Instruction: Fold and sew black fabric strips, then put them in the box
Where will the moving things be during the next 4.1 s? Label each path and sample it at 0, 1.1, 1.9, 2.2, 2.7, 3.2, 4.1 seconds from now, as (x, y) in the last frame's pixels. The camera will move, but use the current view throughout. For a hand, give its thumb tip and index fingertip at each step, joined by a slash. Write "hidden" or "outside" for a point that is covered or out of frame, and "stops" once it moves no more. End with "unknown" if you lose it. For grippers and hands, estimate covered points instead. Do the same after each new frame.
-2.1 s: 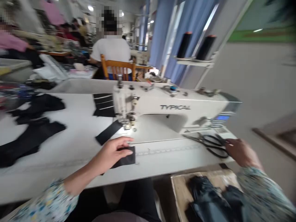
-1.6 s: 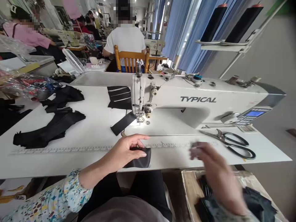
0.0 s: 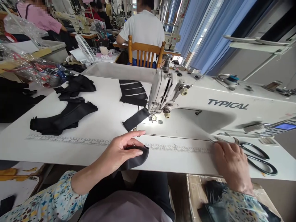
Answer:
black fabric strip: (137, 158) (126, 160) (134, 158) (128, 161) (136, 161) stops
left hand: (143, 150)/(145, 134) (124, 158)/(129, 151) (131, 157)/(132, 153) (133, 147)/(135, 144) (134, 138)/(136, 146) (136, 138)/(136, 148) (138, 138)/(137, 144)

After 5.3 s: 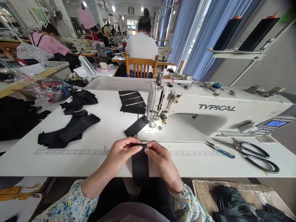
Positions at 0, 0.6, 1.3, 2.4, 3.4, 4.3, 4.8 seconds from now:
black fabric strip: (140, 164) (141, 145) (135, 147) (133, 156) (135, 154) (121, 147) (122, 142)
left hand: (141, 144)/(142, 145) (137, 155)/(145, 148) (142, 142)/(141, 134) (138, 133)/(140, 141) (130, 127)/(139, 140) (108, 134)/(113, 134) (130, 165)/(130, 157)
right hand: (146, 148)/(147, 149) (146, 147)/(146, 152) (145, 150)/(143, 150) (145, 147)/(145, 153) (144, 146)/(144, 153) (135, 166)/(123, 159) (140, 157)/(134, 157)

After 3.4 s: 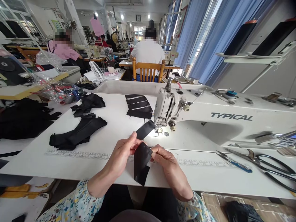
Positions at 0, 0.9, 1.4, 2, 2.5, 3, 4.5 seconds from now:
black fabric strip: (142, 162) (128, 153) (128, 148) (132, 171) (134, 170) (135, 167) (139, 166)
left hand: (138, 134)/(146, 147) (116, 139)/(121, 139) (137, 173)/(136, 163) (133, 161)/(135, 152) (136, 158)/(140, 157) (142, 157)/(144, 158) (141, 155)/(144, 155)
right hand: (152, 153)/(152, 161) (142, 174)/(130, 166) (146, 164)/(141, 164) (140, 160)/(139, 159) (145, 157)/(143, 161) unknown

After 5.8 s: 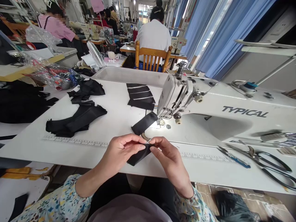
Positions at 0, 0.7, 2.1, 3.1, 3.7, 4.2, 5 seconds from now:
black fabric strip: (139, 155) (141, 157) (139, 156) (136, 154) (134, 152) (137, 155) (129, 150)
left hand: (144, 145)/(146, 144) (145, 149)/(149, 145) (146, 146)/(144, 149) (144, 142)/(140, 143) (141, 141)/(134, 142) (140, 144)/(139, 145) (133, 136)/(130, 144)

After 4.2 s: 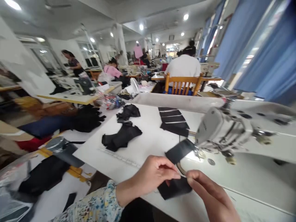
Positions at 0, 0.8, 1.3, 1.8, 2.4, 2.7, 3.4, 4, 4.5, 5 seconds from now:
black fabric strip: (175, 187) (167, 179) (167, 177) (168, 177) (170, 155) (167, 171) (168, 173) (167, 172) (169, 168) (169, 169)
left hand: (180, 176)/(177, 177) (171, 165)/(167, 173) (171, 163)/(169, 170) (170, 165)/(170, 169) (161, 151)/(161, 155) (167, 192)/(167, 201) (166, 190)/(165, 199) (165, 189)/(164, 198) (165, 189)/(180, 201) (163, 191)/(170, 205)
right hand: (185, 176)/(185, 182) (178, 169)/(179, 176) (178, 166)/(179, 174) (181, 166)/(181, 176) (178, 151)/(177, 157) (182, 194)/(184, 205) (184, 193)/(186, 202) (185, 192)/(187, 201) (186, 194)/(183, 195) (186, 194)/(183, 193)

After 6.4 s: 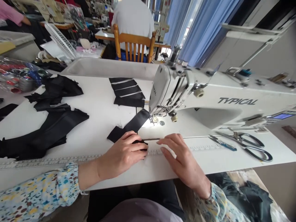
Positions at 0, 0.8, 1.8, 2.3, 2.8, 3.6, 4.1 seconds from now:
black fabric strip: (125, 138) (131, 128) (131, 126) (132, 126) (133, 125) (128, 122) hidden
left hand: (144, 153)/(148, 157) (154, 134)/(153, 138) (150, 133)/(154, 137) (148, 134)/(152, 139) (148, 133)/(153, 138) (154, 136)/(156, 140) unknown
right hand: (164, 147)/(156, 144) (162, 137)/(153, 132) (159, 129)/(155, 128) (159, 128)/(156, 129) (158, 127)/(157, 131) (164, 132)/(158, 133) unknown

